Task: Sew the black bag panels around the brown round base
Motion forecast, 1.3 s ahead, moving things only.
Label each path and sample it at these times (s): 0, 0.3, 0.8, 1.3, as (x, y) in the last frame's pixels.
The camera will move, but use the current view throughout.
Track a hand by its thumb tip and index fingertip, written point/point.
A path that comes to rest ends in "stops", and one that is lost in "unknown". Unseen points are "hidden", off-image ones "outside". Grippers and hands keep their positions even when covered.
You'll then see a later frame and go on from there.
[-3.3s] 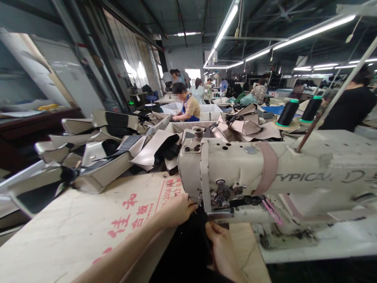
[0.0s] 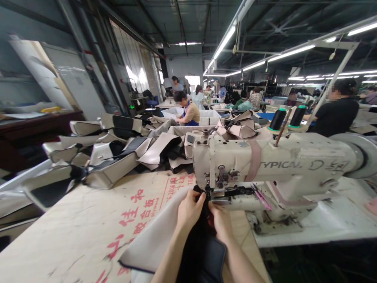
right hand: (209, 199)/(203, 209) (297, 209)/(300, 197) (311, 220)/(315, 202) (317, 214)/(318, 197)

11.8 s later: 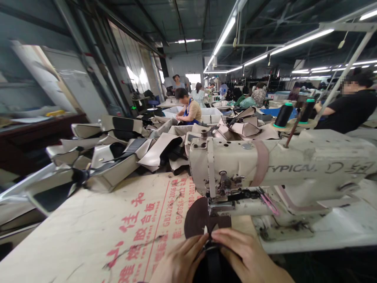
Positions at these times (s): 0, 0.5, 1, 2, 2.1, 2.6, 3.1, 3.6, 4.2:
black and beige bag: (211, 266) (217, 276) outside outside outside (202, 273) (202, 262) (197, 264) (192, 278)
left hand: (200, 254)/(212, 236) (208, 274)/(222, 262) (218, 274)/(218, 277) outside outside/(210, 274) (204, 248)/(220, 231) (210, 236)/(218, 229) (209, 228)/(215, 228) (214, 227)/(219, 230)
right hand: (224, 254)/(210, 239) (236, 267)/(219, 262) (237, 273)/(226, 272) (235, 271)/(228, 275) (234, 266)/(225, 269) (228, 236)/(220, 237) (228, 233)/(219, 223) (222, 228)/(216, 225) (223, 228)/(219, 230)

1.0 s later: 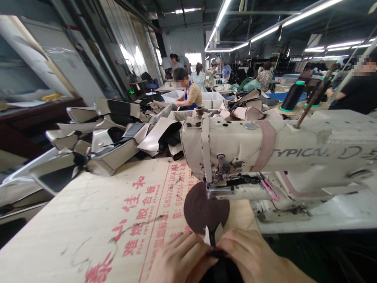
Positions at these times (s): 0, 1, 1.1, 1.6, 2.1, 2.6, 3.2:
black and beige bag: (217, 269) outside outside (194, 256) (196, 244) (190, 246) (186, 258)
left hand: (211, 257)/(211, 259) outside/(206, 264) (180, 274)/(203, 255) (198, 232)/(214, 217) (205, 220)/(213, 213) (204, 212)/(211, 212) (209, 212)/(214, 214)
right hand: (230, 256)/(219, 255) (228, 255)/(221, 258) (227, 250)/(218, 253) (222, 221)/(214, 222) (223, 217)/(215, 208) (217, 213)/(211, 209) (218, 212)/(215, 214)

